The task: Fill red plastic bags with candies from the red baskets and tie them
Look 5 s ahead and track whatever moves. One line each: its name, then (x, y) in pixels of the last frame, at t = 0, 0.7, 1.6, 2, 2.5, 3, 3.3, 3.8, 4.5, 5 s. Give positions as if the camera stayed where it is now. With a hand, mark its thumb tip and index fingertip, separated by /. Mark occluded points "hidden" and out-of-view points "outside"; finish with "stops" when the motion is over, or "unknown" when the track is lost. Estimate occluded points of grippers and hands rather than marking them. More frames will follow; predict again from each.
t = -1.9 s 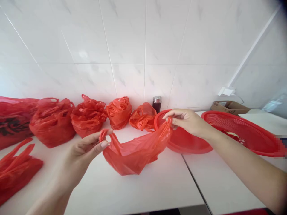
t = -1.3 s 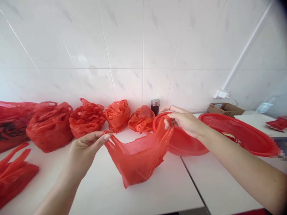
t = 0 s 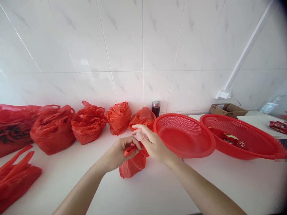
red plastic bag: (133, 161) (135, 158) (135, 159) (135, 159) (132, 165) (138, 162) stops
left hand: (134, 151)/(138, 152) (118, 161)/(122, 160) (122, 154)/(124, 157) (118, 161)/(121, 158) (114, 176)/(117, 181) (133, 161)/(132, 149) (133, 159)/(134, 153) (129, 159)/(134, 152) (133, 156)/(133, 156) (136, 164)/(136, 160)
right hand: (139, 137)/(132, 133) (150, 136)/(148, 142) (145, 143)/(145, 145) (146, 143)/(146, 144) (149, 140)/(148, 142) (141, 158)/(143, 145) (146, 156)/(144, 153) (145, 155)/(145, 152) (147, 152)/(145, 146) (146, 154)/(145, 144)

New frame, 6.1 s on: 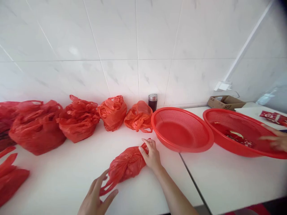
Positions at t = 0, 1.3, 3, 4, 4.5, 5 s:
red plastic bag: (128, 164) (110, 158) (18, 180) stops
red plastic bag: hidden hidden (138, 124) (144, 136) (139, 168) (124, 185)
left hand: (113, 184)/(110, 171) (101, 158)/(102, 155) unknown
right hand: (142, 147)/(143, 139) (148, 144)/(149, 146) (141, 123)/(139, 118) (174, 128)/(165, 128) (138, 176)/(129, 178) (130, 197)/(128, 201)

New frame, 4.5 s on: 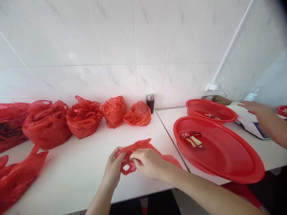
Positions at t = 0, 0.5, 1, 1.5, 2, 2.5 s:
red plastic bag: (139, 150) (127, 163) (140, 162) (150, 157) (149, 154) (152, 156)
handful of red and yellow wrapped candies: (192, 139) (192, 139) (192, 139) (191, 138) (186, 129) (186, 119)
left hand: (127, 149)/(125, 154) (122, 156)/(124, 159) (118, 158)/(120, 154) (132, 155)/(134, 154) (132, 153)/(134, 151) (133, 153)/(137, 152)
right hand: (138, 155)/(131, 157) (133, 168)/(131, 172) (165, 158)/(150, 148) (195, 147)/(183, 133) (197, 123)/(196, 122) (180, 119)/(181, 117)

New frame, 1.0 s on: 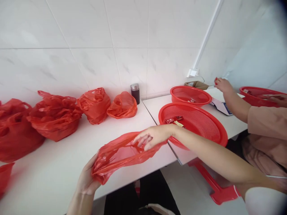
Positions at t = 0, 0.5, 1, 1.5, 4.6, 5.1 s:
red plastic bag: (126, 154) (137, 147) (136, 144) (139, 146) (134, 143) (124, 146)
handful of red and yellow wrapped candies: (175, 122) (174, 124) (170, 116) (169, 107) (140, 137) (123, 142)
few dark red wrapped candies: hidden hidden (180, 122) (180, 122) hidden (125, 139)
left hand: (102, 155)/(104, 151) (119, 148)/(120, 147) (118, 147)/(120, 145) (119, 146)/(123, 146) (111, 158)/(112, 160) (100, 156)/(101, 159)
right hand: (149, 146)/(135, 139) (178, 131)/(168, 120) (179, 109)/(179, 108) (163, 107)/(164, 105) unknown

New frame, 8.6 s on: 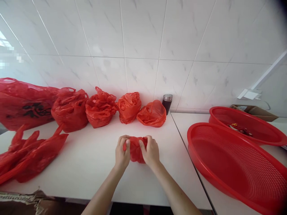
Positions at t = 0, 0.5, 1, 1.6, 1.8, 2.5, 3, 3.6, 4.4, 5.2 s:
red plastic bag: (137, 149) (141, 146) (144, 142) (144, 141) (144, 139) (148, 147) (99, 137) (49, 157) (85, 151) (85, 151)
red plastic bag: hidden hidden hidden hidden hidden hidden hidden hidden (151, 122) (162, 128)
left hand: (128, 140)/(131, 140) (134, 135)/(133, 142) (134, 135)/(132, 139) (130, 135)/(130, 139) (124, 139)/(124, 149) (142, 144)/(141, 144) (96, 124)/(92, 129) (54, 144)/(48, 143) (143, 135)/(145, 127) unknown
right hand: (143, 141)/(145, 139) (148, 135)/(148, 137) (153, 133)/(154, 137) (160, 131)/(159, 134) (163, 129)/(161, 133) (154, 135)/(155, 136) (154, 137)/(155, 137) (153, 138)/(153, 138) (151, 117)/(152, 115) (182, 117)/(179, 114)

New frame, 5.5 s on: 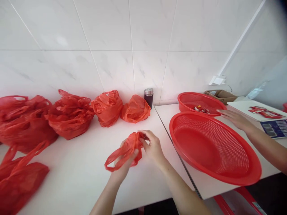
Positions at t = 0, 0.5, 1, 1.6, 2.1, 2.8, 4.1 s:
red plastic bag: (130, 149) (118, 163) (137, 184) (157, 196) (144, 181) (131, 173) (146, 213)
small red perforated basket: (202, 105) (202, 105) (202, 105) (202, 105) (202, 105) (179, 122) (172, 135)
handful of colorful wrapped candies: (201, 109) (201, 109) (201, 109) (201, 109) (201, 109) (201, 109) (174, 127)
left hand: (136, 151)/(134, 147) (92, 161)/(91, 159) (115, 165)/(117, 166) (132, 172)/(133, 176) (124, 166)/(126, 168) (106, 161)/(106, 157) (109, 187)/(115, 181)
right hand: (144, 138)/(139, 132) (154, 138)/(151, 136) (155, 144)/(143, 144) (157, 169)/(151, 168) (162, 174)/(160, 177) (178, 140)/(176, 135) (167, 126)/(168, 118)

